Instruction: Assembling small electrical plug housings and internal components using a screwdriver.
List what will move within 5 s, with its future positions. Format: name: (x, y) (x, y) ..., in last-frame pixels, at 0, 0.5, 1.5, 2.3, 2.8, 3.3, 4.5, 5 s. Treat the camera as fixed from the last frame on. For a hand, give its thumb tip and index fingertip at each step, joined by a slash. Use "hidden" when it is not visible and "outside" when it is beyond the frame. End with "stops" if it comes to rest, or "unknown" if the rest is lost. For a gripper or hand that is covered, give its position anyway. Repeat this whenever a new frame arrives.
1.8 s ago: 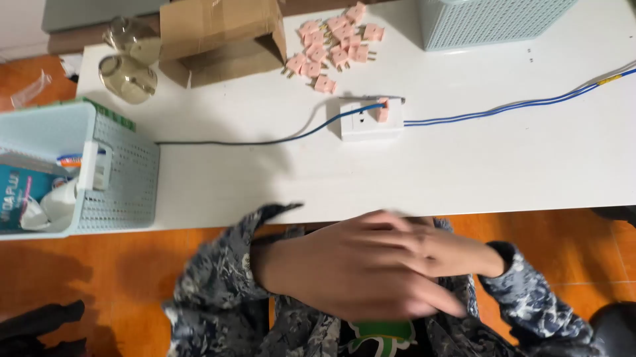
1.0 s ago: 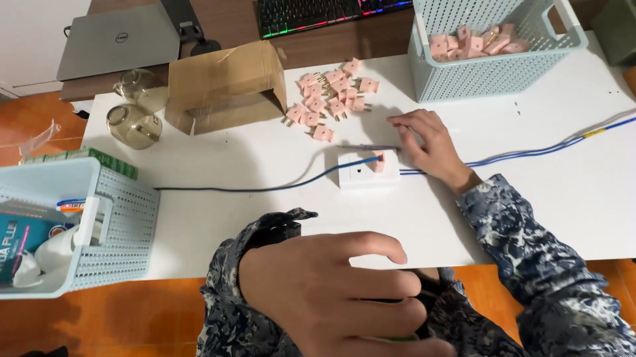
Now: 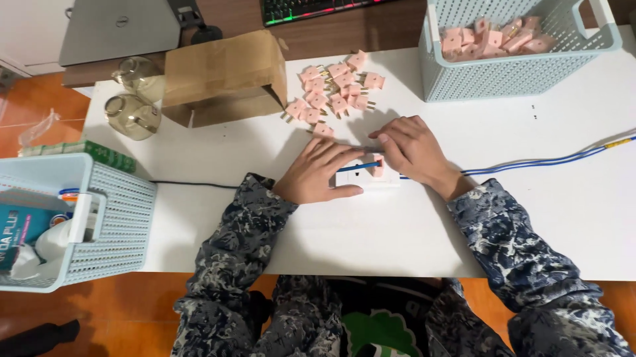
right hand: (380, 135)/(376, 140) (376, 139)/(374, 149) (378, 149)/(378, 154) (376, 163)/(370, 156) (362, 188)/(366, 154) (363, 186)/(367, 153) (366, 191)/(366, 151) (365, 191)/(365, 151)

